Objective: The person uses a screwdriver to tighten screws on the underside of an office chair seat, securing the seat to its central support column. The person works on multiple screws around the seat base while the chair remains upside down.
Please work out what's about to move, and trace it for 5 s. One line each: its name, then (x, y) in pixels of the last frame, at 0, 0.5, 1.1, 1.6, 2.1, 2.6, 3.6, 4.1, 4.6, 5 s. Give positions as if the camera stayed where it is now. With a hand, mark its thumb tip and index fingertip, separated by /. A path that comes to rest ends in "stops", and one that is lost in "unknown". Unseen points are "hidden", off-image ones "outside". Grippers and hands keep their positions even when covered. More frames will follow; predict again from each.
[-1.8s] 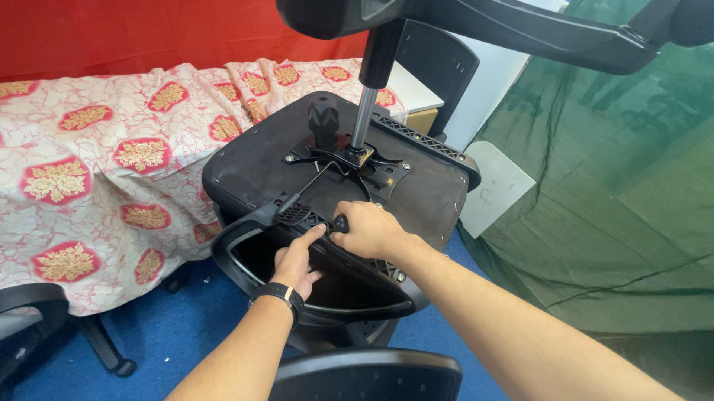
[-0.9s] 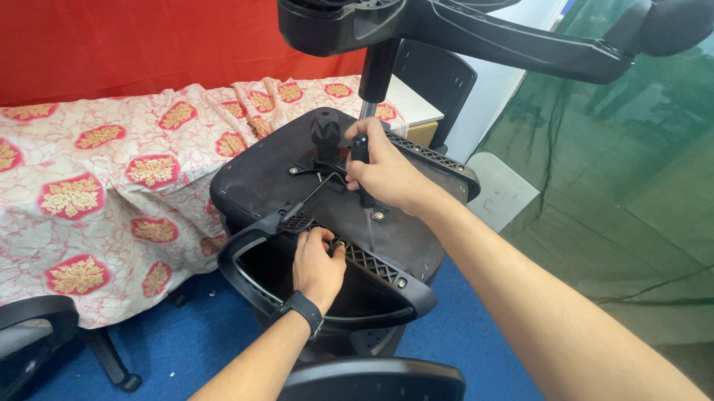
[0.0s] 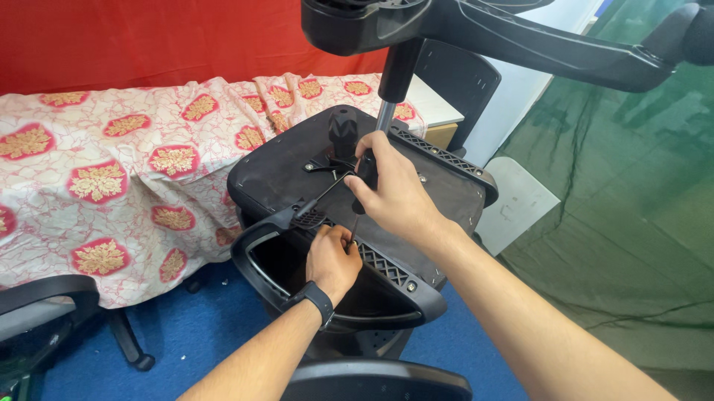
right hand: (349, 180)/(361, 152) (348, 187)/(351, 163) (344, 189)/(350, 165) (342, 189)/(351, 162) (346, 183)/(359, 159) (352, 190)/(365, 168) (346, 180)/(371, 172) (357, 164)/(361, 149) (351, 173)/(368, 162) (360, 174)/(375, 171)

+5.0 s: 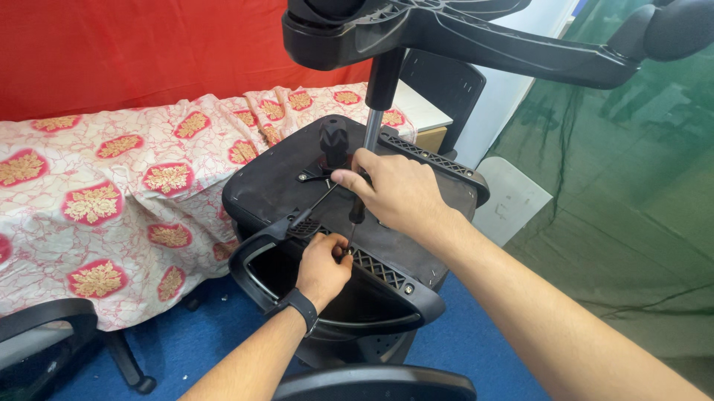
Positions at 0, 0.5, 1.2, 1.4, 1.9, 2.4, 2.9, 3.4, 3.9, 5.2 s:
right hand: (348, 182)/(363, 177) (345, 174)/(351, 158) (349, 175)/(358, 171) (336, 177)/(350, 165) (326, 176)/(342, 172) (339, 179)/(340, 164) (343, 178)/(350, 172) (346, 174)/(363, 178) stops

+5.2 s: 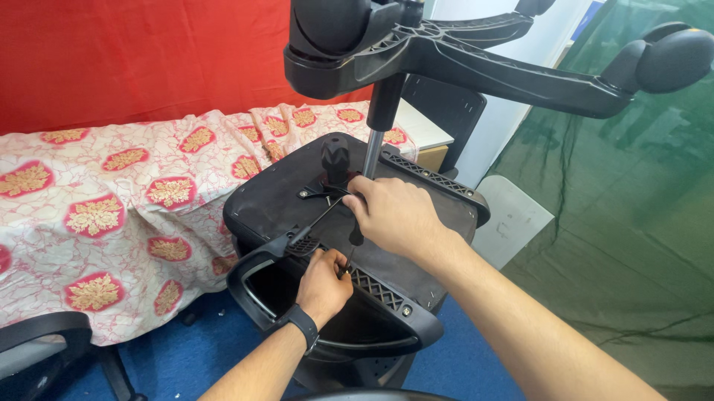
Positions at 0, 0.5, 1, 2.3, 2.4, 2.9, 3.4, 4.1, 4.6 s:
right hand: (346, 199)/(358, 198) (347, 205)/(362, 202) (351, 196)/(358, 195) (357, 194)/(368, 190) (357, 204)/(376, 208) (338, 203)/(370, 213) (350, 205)/(371, 207) (345, 204)/(354, 198) (350, 202)/(365, 194)

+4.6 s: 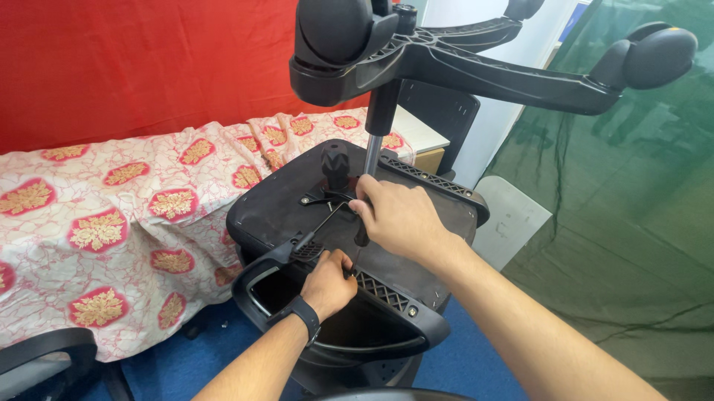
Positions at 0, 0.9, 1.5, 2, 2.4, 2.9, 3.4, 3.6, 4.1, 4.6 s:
left hand: (351, 281)/(347, 269) (354, 281)/(350, 267) (351, 281)/(345, 264) (336, 280)/(336, 265) (337, 280)/(334, 267) (337, 279)/(335, 266) (338, 285)/(333, 268) (336, 285)/(334, 268) (338, 290)/(332, 267) (337, 291)/(332, 270)
right hand: (353, 206)/(367, 198) (363, 211)/(375, 205) (357, 212)/(381, 215) (368, 206)/(379, 204) (359, 212)/(378, 206) (355, 215)/(378, 203) (359, 217)/(371, 208) (357, 215)/(378, 211) (364, 211)/(378, 207) (368, 211)/(387, 214)

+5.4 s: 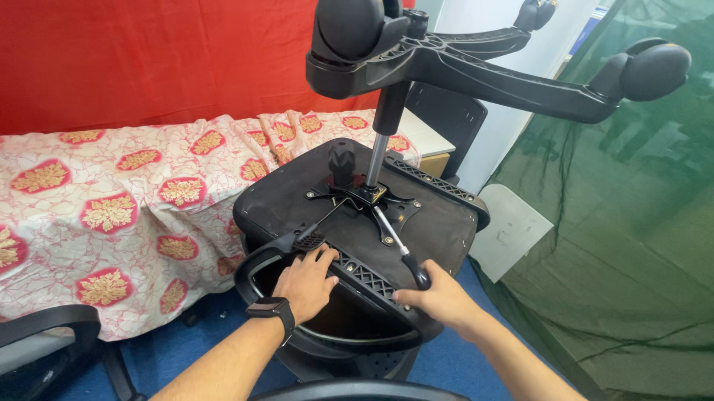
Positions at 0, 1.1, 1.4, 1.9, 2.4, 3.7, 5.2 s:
black-handled screwdriver: (408, 258) (382, 280) (383, 277) (380, 275) stops
black wheeled office chair: (367, 206) (361, 208) (356, 208) (363, 205) (364, 196) (353, 198) (355, 202)
left hand: (335, 282)/(335, 256) (334, 289)/(337, 260) (332, 289)/(334, 265) (331, 215)/(322, 234) (316, 209)/(337, 200) (304, 237)/(305, 236) (300, 235)/(301, 233)
right hand: (401, 298)/(415, 283) (406, 324)/(399, 285) (407, 326)/(400, 285) (409, 309)/(406, 287) (411, 312)/(407, 282) (411, 308)/(406, 281) (413, 309)/(407, 287)

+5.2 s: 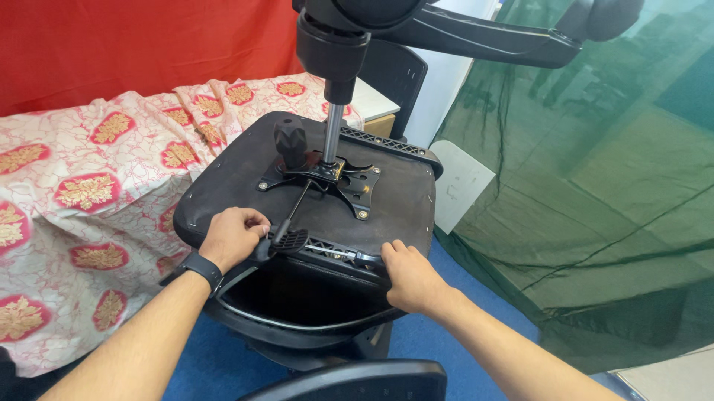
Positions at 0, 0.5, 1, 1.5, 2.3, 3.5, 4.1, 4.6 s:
black-handled screwdriver: (357, 257) (358, 198) (293, 191) (297, 198) (291, 195) (332, 226) (323, 242) (327, 238)
left hand: (265, 229)/(265, 226) (265, 232)/(266, 225) (265, 236)/(265, 229) (266, 237)/(268, 232) (264, 235)/(269, 231) (236, 219)/(214, 240) (237, 221)/(220, 236) (237, 225)/(218, 244)
right hand: (400, 287)/(391, 265) (374, 216)/(384, 201) (312, 195)/(313, 176) (308, 196)/(315, 174) (300, 193)/(306, 170) (315, 247)/(336, 231) (306, 264)/(334, 243) (311, 263)/(334, 229)

